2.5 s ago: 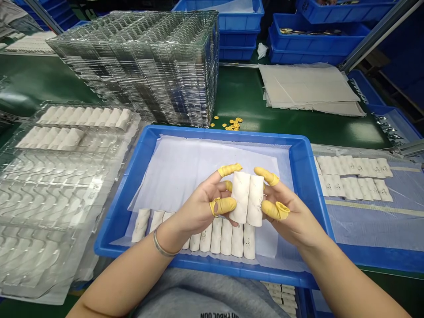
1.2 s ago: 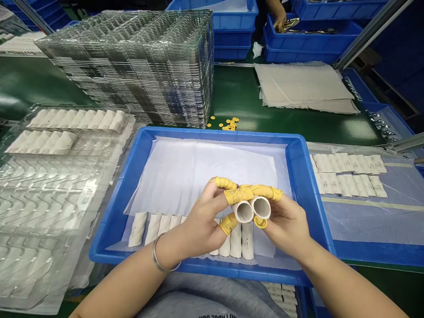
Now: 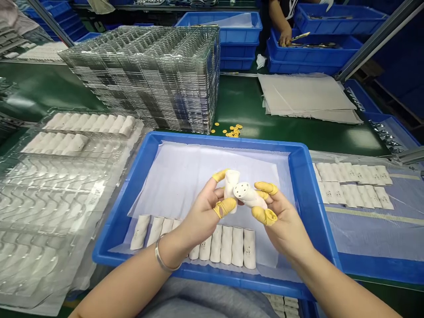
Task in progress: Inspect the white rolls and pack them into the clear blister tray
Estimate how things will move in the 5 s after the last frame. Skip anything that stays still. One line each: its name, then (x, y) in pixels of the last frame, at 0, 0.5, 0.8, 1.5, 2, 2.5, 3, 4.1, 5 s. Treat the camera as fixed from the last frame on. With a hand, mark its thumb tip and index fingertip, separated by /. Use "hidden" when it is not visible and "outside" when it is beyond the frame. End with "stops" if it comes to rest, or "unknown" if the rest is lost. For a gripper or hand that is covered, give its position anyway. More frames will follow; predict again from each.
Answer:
white roll: (231, 187) (239, 200) (240, 205) (241, 211) stops
white roll: (250, 195) (256, 200) (258, 202) (259, 211) stops
left hand: (242, 199)/(235, 177) (244, 214)/(242, 183) (243, 219)/(239, 178) (240, 221)/(243, 179) (239, 213)/(243, 176) (244, 226)/(245, 180) (238, 216)/(243, 176) (242, 221)/(245, 179) (241, 224)/(244, 181)
right hand: (252, 206)/(254, 187) (247, 217)/(254, 187) (256, 216)/(268, 180) (263, 221)/(267, 180) (270, 215)/(267, 178) (268, 220)/(268, 182) (271, 212)/(269, 181) (265, 217)/(263, 181) (268, 215)/(264, 182)

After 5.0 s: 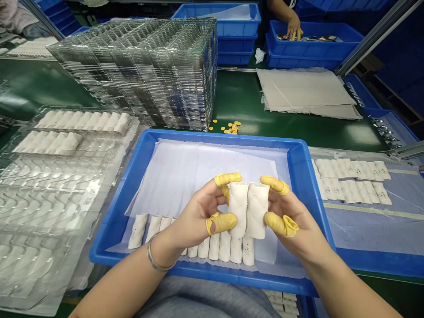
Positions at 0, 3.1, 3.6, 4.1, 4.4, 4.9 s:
white roll: (238, 209) hidden hidden hidden (77, 143) (77, 143)
white roll: (256, 210) hidden hidden hidden (89, 144) (89, 144)
white roll: (138, 231) (138, 231) (138, 231) (138, 231) (138, 231) (166, 219)
white roll: (248, 251) hidden hidden (248, 234) (250, 241) (250, 238)
left hand: (238, 222)/(241, 178) (99, 131)/(90, 124) (91, 148)/(85, 136) (106, 151)/(102, 141) (131, 196)/(139, 183) (153, 224)/(152, 215)

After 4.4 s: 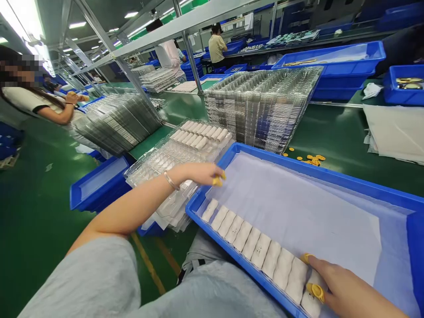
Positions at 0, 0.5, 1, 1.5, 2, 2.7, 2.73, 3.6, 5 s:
white roll: (210, 210) (239, 212) (287, 215) (318, 218) (324, 226) stops
white roll: (313, 296) (320, 285) (333, 247) (344, 238) (346, 236) (345, 238) (344, 237) (344, 239) (348, 237)
left hand: (218, 185)/(223, 179) (219, 214)/(219, 207) (298, 221)/(290, 203) (332, 232)/(318, 204) (324, 243)/(326, 204) (328, 237)/(332, 207) (328, 236)/(332, 207) (326, 227)/(330, 204) (321, 229)/(327, 201)
right hand: (316, 285)/(298, 257) (317, 271)/(302, 255) (335, 239)/(329, 217) (351, 232)/(347, 215) (357, 236)/(351, 215) (354, 240)/(343, 212) (354, 240)/(344, 213) (358, 242)/(347, 212) (369, 248)/(361, 213)

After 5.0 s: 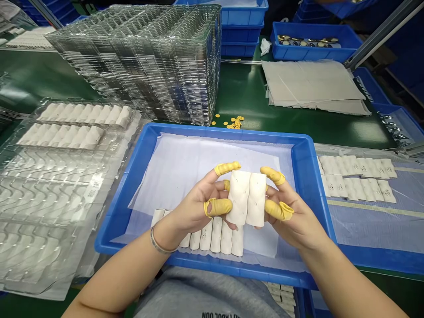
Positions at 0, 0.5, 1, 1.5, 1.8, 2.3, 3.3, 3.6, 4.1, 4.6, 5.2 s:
white roll: (238, 198) (238, 202) (233, 209) (239, 203) (240, 197) (240, 200) (244, 209) (244, 207) (242, 208) (221, 179) (239, 196)
white roll: (256, 200) (255, 202) (263, 194) (257, 203) (256, 203) (256, 204) (266, 212) (266, 211) (265, 210) (280, 186) (257, 194)
left hand: (234, 205)/(240, 166) (236, 209)/(239, 171) (232, 223)/(237, 183) (238, 211)/(243, 171) (234, 198)/(240, 171) (240, 211)/(237, 175) (245, 213)/(255, 196) (247, 213)/(254, 196) (245, 211)/(253, 194) (226, 189)/(212, 174) (240, 198)/(237, 166)
right hand: (270, 204)/(263, 169) (266, 207)/(261, 173) (271, 197)/(269, 170) (263, 206)/(259, 173) (266, 206)/(262, 173) (262, 207)/(256, 171) (251, 214)/(255, 196) (250, 214)/(256, 196) (249, 215)/(256, 195) (278, 195)/(290, 187) (248, 207)/(260, 170)

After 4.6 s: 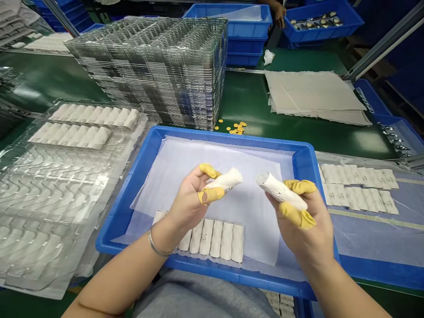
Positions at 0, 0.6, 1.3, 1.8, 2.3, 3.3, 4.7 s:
white roll: (224, 183) (240, 200) (241, 206) (241, 207) (240, 207) stops
white roll: (282, 192) (259, 198) (256, 204) (257, 205) stops
left hand: (229, 192)/(215, 178) (242, 202)/(240, 171) (244, 215)/(243, 179) (242, 217)/(244, 177) (243, 220)/(247, 177) (238, 207)/(245, 176) (237, 202)/(246, 177)
right hand: (279, 200)/(291, 193) (250, 211)/(262, 175) (260, 211)/(260, 177) (265, 211)/(264, 178) (259, 211)/(261, 180) (266, 209)/(264, 177) (265, 212)/(263, 176)

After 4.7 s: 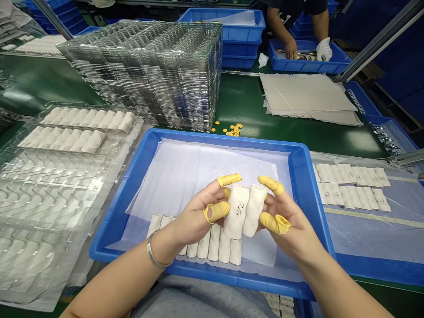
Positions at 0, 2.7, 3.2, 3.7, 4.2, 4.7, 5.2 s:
white roll: (237, 212) hidden hidden hidden (102, 142) stops
white roll: (254, 210) hidden hidden hidden (114, 143) stops
white roll: (154, 227) (154, 227) (154, 227) (154, 227) (151, 229) (235, 205) (234, 204)
white roll: (235, 252) hidden hidden (236, 239) (243, 236) (264, 209) (257, 206)
left hand: (233, 204)/(242, 179) (110, 131)/(102, 126) (128, 135)/(119, 129) (153, 165)/(152, 159) (154, 225)/(153, 216) (248, 215)/(234, 189) (238, 213)/(239, 182)

